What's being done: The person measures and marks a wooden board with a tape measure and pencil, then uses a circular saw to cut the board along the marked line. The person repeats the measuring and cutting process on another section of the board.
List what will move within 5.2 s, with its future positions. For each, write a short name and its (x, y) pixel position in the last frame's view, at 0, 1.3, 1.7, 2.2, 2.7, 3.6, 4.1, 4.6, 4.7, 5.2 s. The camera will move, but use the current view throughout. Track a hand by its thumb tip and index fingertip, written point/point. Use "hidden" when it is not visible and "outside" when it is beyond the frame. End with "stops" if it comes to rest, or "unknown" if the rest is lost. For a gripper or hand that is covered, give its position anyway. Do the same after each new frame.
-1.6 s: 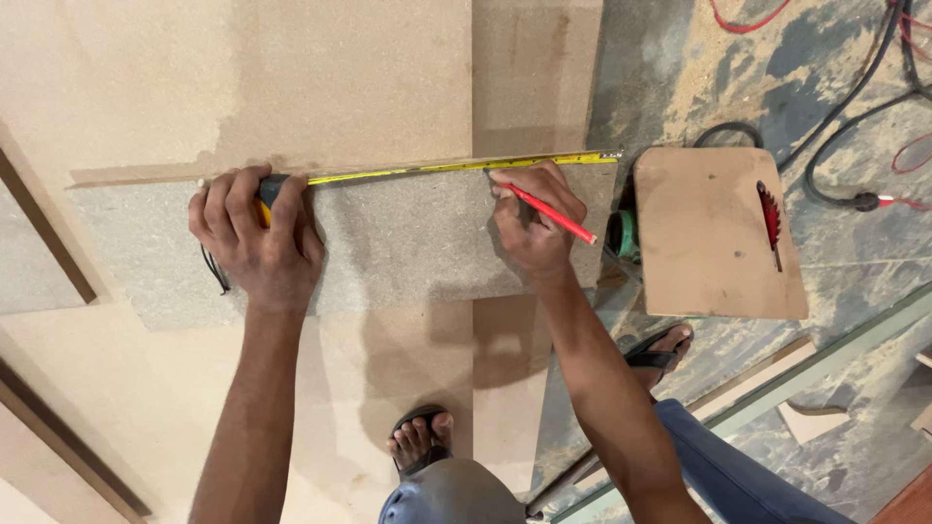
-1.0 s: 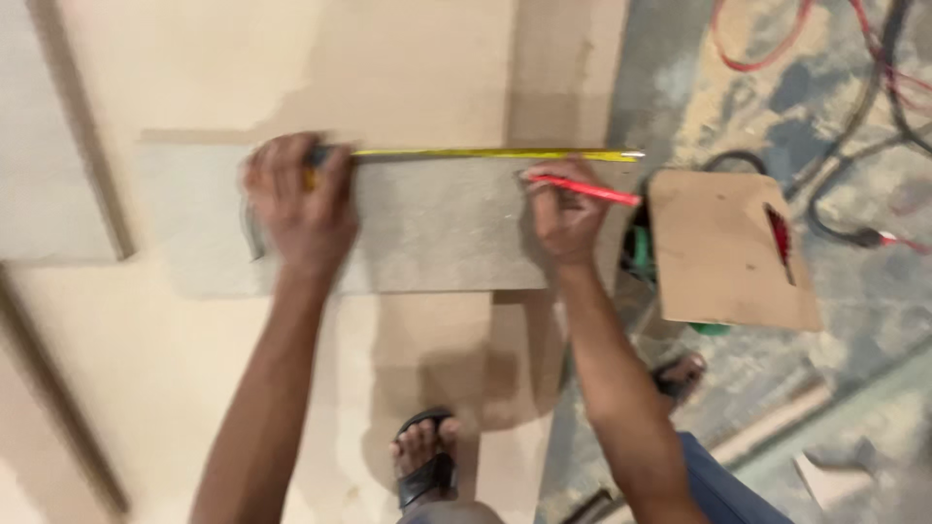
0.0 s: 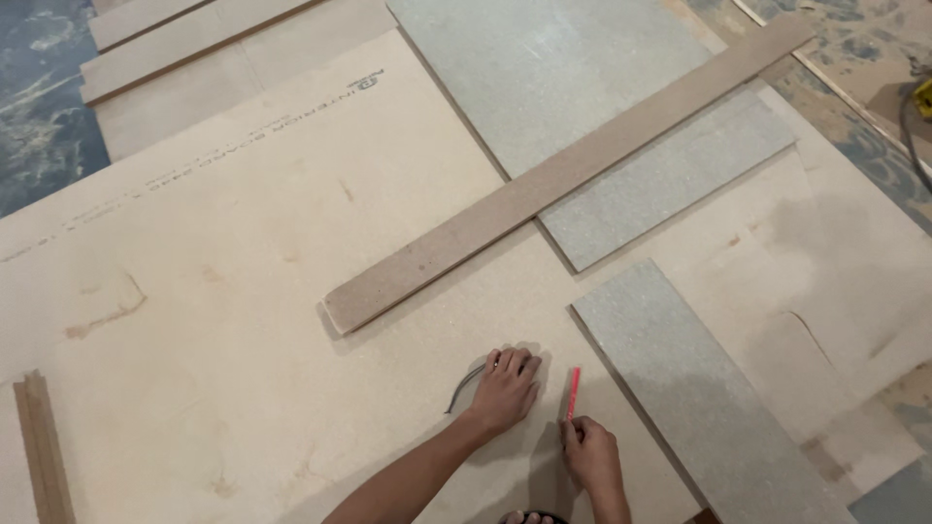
yellow and black tape measure: (510, 362) (430, 414) stops
red pencil: (574, 397) (465, 445) stops
narrow grey fibreboard plank: (699, 408) (717, 453) (710, 440) (705, 434) (701, 432) (745, 473) stops
left hand: (538, 392)/(538, 363) (620, 444)/(623, 394) (624, 441)/(631, 396) (627, 440)/(637, 396) (632, 444)/(645, 402) outside outside outside outside outside
right hand: (570, 423)/(574, 428) (680, 521)/(734, 523) (683, 516)/(740, 523) (683, 516)/outside (684, 518)/outside outside outside unknown

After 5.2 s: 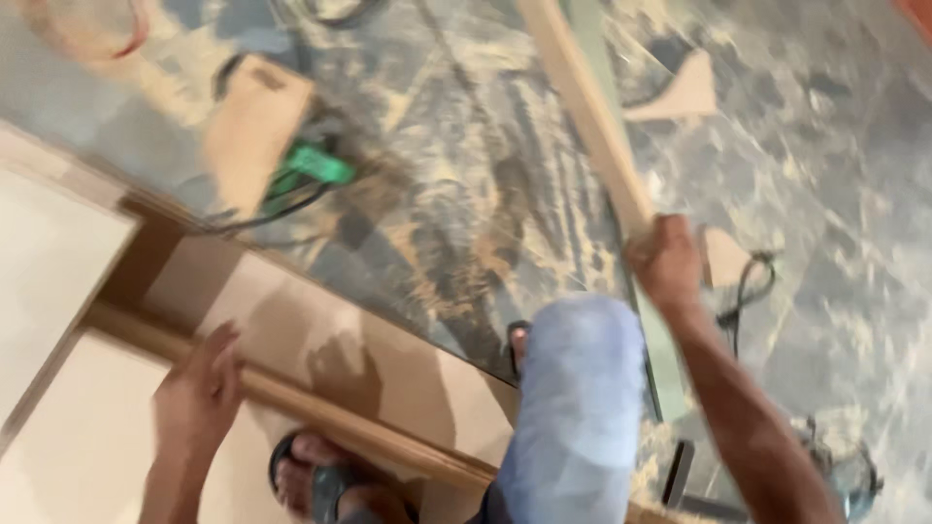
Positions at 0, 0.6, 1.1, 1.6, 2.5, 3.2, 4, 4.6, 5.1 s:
light brown wooden strip: (590, 114) (132, 272) (131, 340) (145, 361) (172, 361) (183, 370) (183, 367) (184, 366) (159, 361)
left hand: (239, 352)/(235, 325) (69, 482)/(50, 462) (19, 395)/outside (32, 395)/outside (37, 392)/outside (40, 394)/(5, 372) (40, 395)/(1, 373) (36, 394)/outside (10, 409)/outside
right hand: (636, 237)/(657, 215) (160, 392)/(161, 350) (125, 414)/(125, 387) (140, 408)/(145, 390) (152, 400)/(151, 385) (143, 405)/(145, 389) (130, 407)/(138, 391) (135, 404)/(138, 389) (118, 417)/(113, 402)

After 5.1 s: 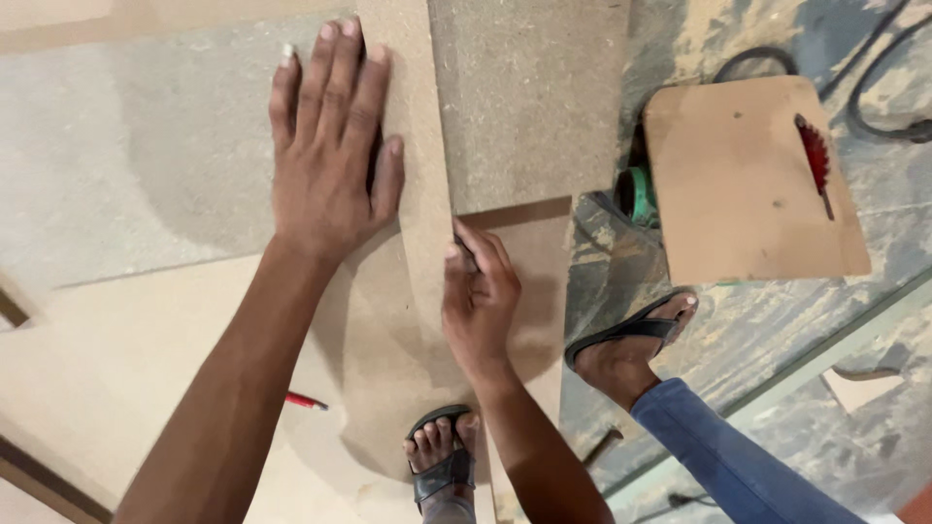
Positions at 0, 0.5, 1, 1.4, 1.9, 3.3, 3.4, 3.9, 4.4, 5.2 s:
yellow and black tape measure: hidden (252, 451) (254, 436) (189, 482) (436, 260) outside outside outside outside outside
red pencil: (301, 400) (301, 400) (257, 397) (218, 379) (491, 182) outside outside outside outside (587, 1)
light brown wooden strip: (412, 124) (320, 149) (107, 48) stops
left hand: (384, 133)/(374, 55) (268, 424)/(220, 410) (285, 423)/(216, 425) (217, 477)/(174, 463) (470, 285)/(444, 241) (252, 3)/outside outside outside outside outside
right hand: (450, 249)/(451, 222) (402, 313)/(400, 292) (298, 423)/(279, 394) (246, 417)/(245, 402) (471, 228)/(461, 205) outside outside outside outside outside

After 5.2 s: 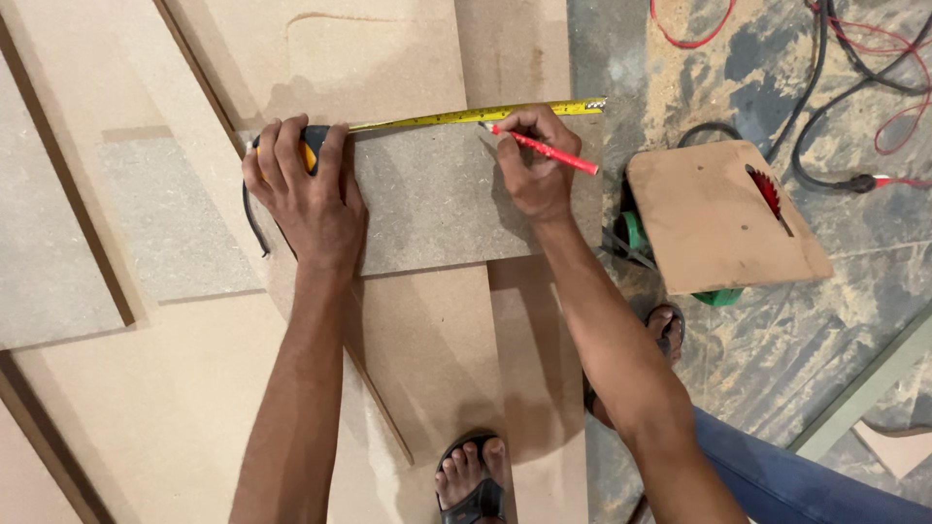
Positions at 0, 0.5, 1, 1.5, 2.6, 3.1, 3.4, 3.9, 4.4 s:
red pencil: (543, 148) (533, 135) (535, 134) (533, 134) (536, 117) (536, 122) (540, 125) stops
right hand: (503, 129)/(502, 125) (499, 130)/(493, 120) (496, 130)/(491, 121) (495, 128)/(492, 119) (499, 106)/(493, 90) (501, 116)/(491, 91) (502, 121)/(492, 96) stops

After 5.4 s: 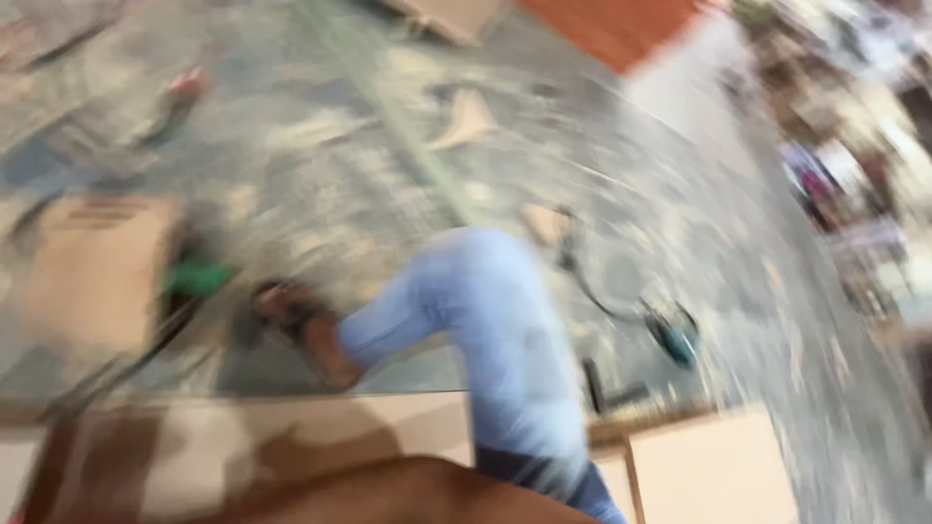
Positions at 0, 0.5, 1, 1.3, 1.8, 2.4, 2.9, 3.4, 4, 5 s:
yellow and black tape measure: hidden hidden hidden hidden hidden hidden hidden (128, 351) (120, 408) (120, 408)
red pencil: hidden hidden (287, 277) (287, 278) (274, 268) (238, 295) (202, 321) (165, 349) (144, 325) (185, 321)

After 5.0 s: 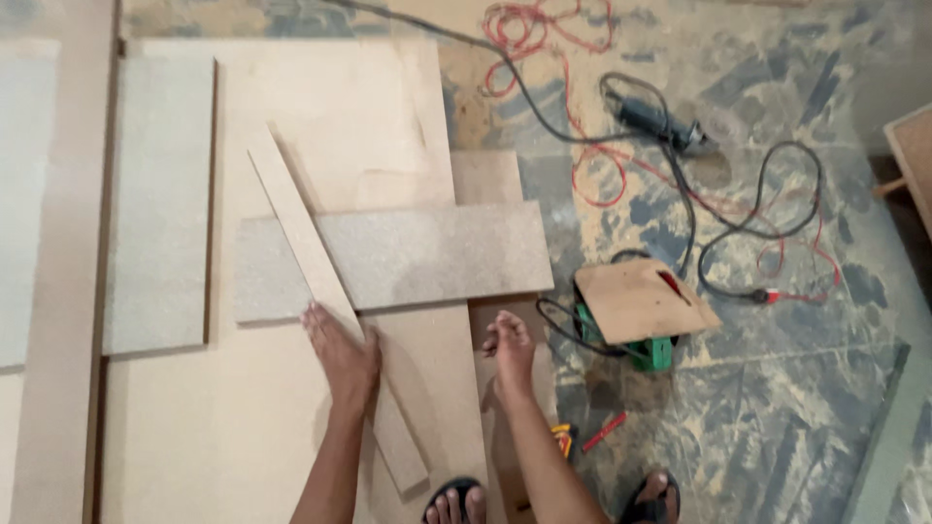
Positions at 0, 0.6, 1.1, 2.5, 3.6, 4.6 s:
light brown wooden strip: (335, 306) (471, 278) (463, 270) (462, 258) stops
left hand: (370, 327)/(314, 305) (464, 287)/(440, 256) (459, 280)/(445, 248) (469, 286)/(452, 258) (466, 279)/(448, 259) (462, 277)/(445, 257)
right hand: (500, 322)/(496, 318) (480, 374)/(496, 349) (488, 362)/(491, 343) (496, 355)/(499, 339) (497, 343)/(500, 335) (493, 341)/(495, 334)

